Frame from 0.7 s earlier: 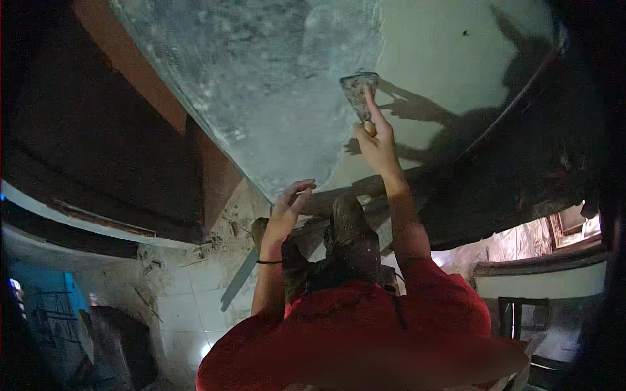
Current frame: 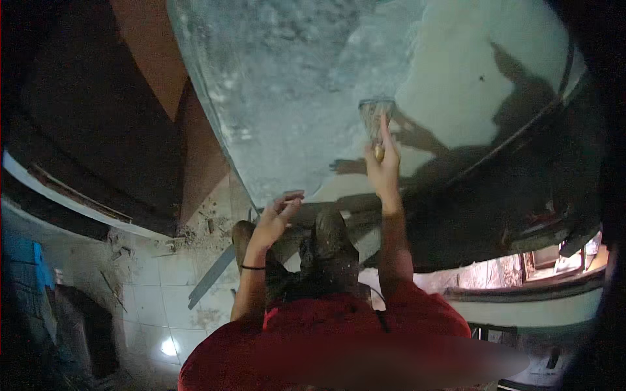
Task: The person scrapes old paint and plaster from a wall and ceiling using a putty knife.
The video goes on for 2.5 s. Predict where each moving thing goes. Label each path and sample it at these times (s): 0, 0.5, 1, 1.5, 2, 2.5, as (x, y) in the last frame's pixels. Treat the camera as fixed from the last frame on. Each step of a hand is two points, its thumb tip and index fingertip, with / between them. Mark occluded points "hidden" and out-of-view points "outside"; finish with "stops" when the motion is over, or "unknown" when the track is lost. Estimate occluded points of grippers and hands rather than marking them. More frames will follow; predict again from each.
metal putty knife with wooden handle: (378, 125) (385, 102) (374, 129) (375, 123) (363, 131) (374, 123)
right hand: (366, 147)/(378, 116) (373, 132)/(390, 98) (366, 151)/(380, 118) (368, 143)/(384, 109) (365, 154)/(374, 120) (371, 141)/(385, 107)

